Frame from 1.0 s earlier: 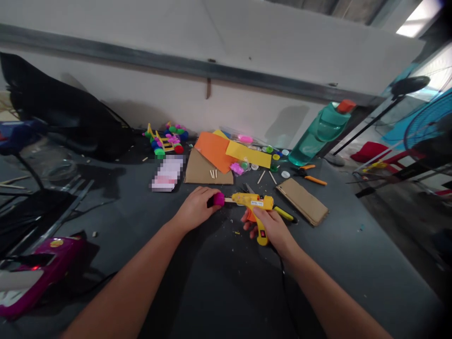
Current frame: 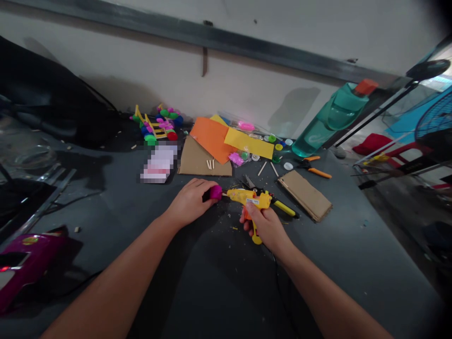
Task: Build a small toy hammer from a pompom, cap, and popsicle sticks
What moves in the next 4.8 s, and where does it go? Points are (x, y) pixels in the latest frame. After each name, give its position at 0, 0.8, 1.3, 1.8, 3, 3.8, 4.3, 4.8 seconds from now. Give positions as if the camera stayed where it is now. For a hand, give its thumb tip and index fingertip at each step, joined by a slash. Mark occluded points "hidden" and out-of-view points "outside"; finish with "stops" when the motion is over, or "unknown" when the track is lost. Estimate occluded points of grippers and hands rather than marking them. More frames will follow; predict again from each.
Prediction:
yellow hot glue gun: (252, 202) (253, 202) (252, 202) (253, 201) (256, 202) (301, 205) (320, 206) (325, 214)

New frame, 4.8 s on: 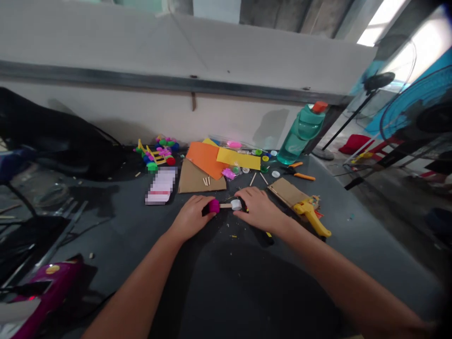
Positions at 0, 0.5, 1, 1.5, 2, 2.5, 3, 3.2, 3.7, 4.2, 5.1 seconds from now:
left hand: (214, 212)/(217, 199) (215, 211)/(217, 197) (215, 211)/(218, 199) (216, 211)/(218, 200) (216, 211)/(219, 201) (215, 211)/(217, 197) (212, 209)/(215, 195) (213, 207)/(215, 194) (212, 198)/(213, 197) (209, 195)/(211, 205) (213, 210)/(212, 195)
right hand: (238, 211)/(237, 198) (237, 210)/(236, 203) (236, 208)/(235, 205) (236, 208)/(235, 204) (235, 208)/(235, 205) (236, 208)/(234, 200) (238, 208)/(233, 197) (238, 205)/(234, 196) (238, 200)/(235, 188) (235, 206)/(232, 192) (236, 207)/(233, 199)

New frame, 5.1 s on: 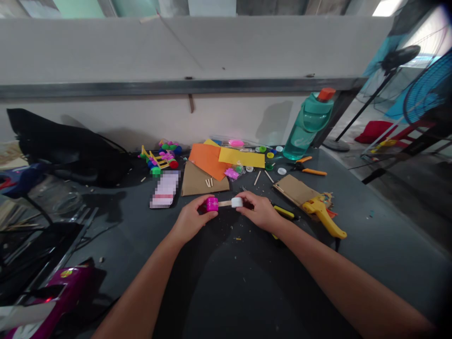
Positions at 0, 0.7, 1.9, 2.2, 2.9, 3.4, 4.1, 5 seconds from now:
popsicle stick toy with pink and white ends: (225, 203) (224, 205) (225, 213) stops
left hand: (216, 212)/(215, 197) (215, 213)/(215, 197) (217, 222)/(217, 203) (216, 224)/(218, 211) (215, 223)/(218, 212) (215, 222)/(218, 213) (214, 221)/(218, 212) (217, 226)/(218, 201)
right hand: (239, 209)/(235, 200) (238, 210)/(235, 203) (237, 216)/(234, 210) (237, 217)/(234, 211) (237, 217)/(233, 211) (237, 217)/(233, 211) (237, 217)/(234, 211) (239, 219)/(230, 205)

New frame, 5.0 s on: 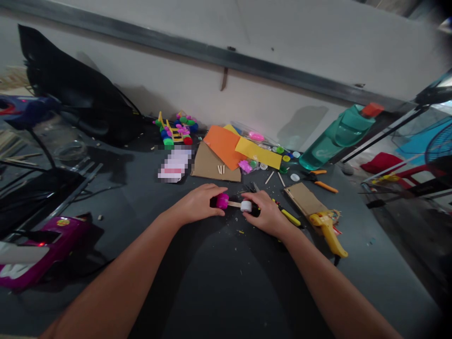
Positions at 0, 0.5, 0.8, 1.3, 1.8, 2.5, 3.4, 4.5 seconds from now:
popsicle stick toy with pink and white ends: (234, 204) (234, 204) (233, 204) (234, 204) (236, 201) (234, 204) (235, 204) (226, 193)
left hand: (224, 213)/(229, 190) (223, 209)/(228, 198) (223, 208)/(228, 198) (223, 210)/(228, 192) (225, 193)/(226, 189) (223, 193)/(215, 203) (225, 210)/(227, 201) (216, 198)/(218, 189)
right hand: (246, 212)/(241, 196) (246, 210)/(245, 205) (246, 209)/(244, 204) (247, 211)/(242, 198) (250, 203)/(247, 191) (243, 212)/(244, 205) (245, 209)/(243, 200) (247, 211)/(247, 188)

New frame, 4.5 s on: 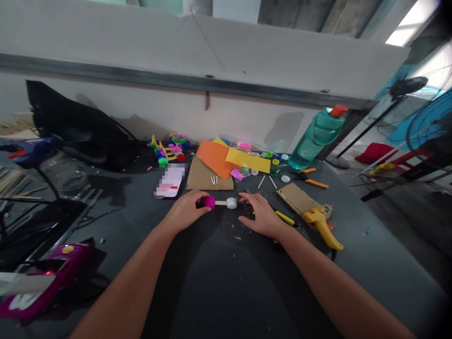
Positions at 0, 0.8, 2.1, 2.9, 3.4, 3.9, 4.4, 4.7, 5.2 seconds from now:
popsicle stick toy with pink and white ends: (220, 202) (218, 200) (218, 200) (218, 200) (218, 200) (213, 196) (208, 192) stops
black and yellow pliers: (280, 217) (280, 217) (280, 217) (285, 204) (278, 197) stops
left hand: (211, 208)/(212, 199) (193, 190)/(197, 184) (193, 187)/(195, 198) (257, 236)/(235, 214) (230, 212)/(229, 190) (207, 204)/(206, 193) (203, 200)/(199, 189) (205, 199)/(201, 188) (206, 198)/(203, 187)
right hand: (241, 217)/(239, 195) (244, 212)/(244, 193) (255, 204)/(261, 188) (292, 218)/(291, 200) (280, 210)/(289, 197) (260, 221)/(267, 202) (231, 208)/(242, 191) (213, 266)/(215, 227) (210, 305)/(206, 254)

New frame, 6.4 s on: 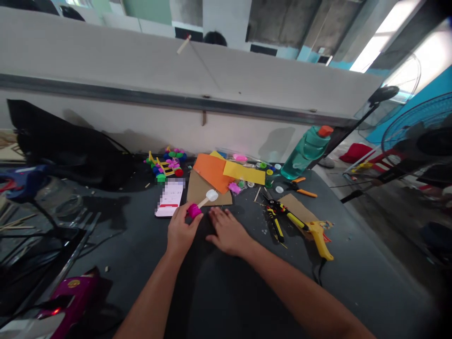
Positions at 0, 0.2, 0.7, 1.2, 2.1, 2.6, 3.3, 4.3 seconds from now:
popsicle stick toy with pink and white ends: (203, 203) (206, 204) (208, 204) (209, 205) (212, 207) (219, 216) stops
large brown cardboard sheet: (206, 190) (217, 199) (211, 192) (209, 192) (200, 192) stops
small pink packet: (234, 187) (249, 189) (250, 188) (250, 188) (257, 190) stops
left hand: (200, 214)/(195, 203) (203, 214)/(199, 203) (205, 214)/(200, 202) (205, 214)/(201, 203) (207, 216)/(204, 204) (209, 222)/(210, 204) (198, 212)/(199, 211) (267, 251)/(256, 222)
right hand: (208, 240)/(211, 215) (237, 223)/(249, 206) (205, 230)/(212, 210) (230, 226)/(238, 206) (228, 215)/(243, 198) (257, 221)/(250, 213) (244, 217)/(247, 224) (267, 219)/(248, 206)

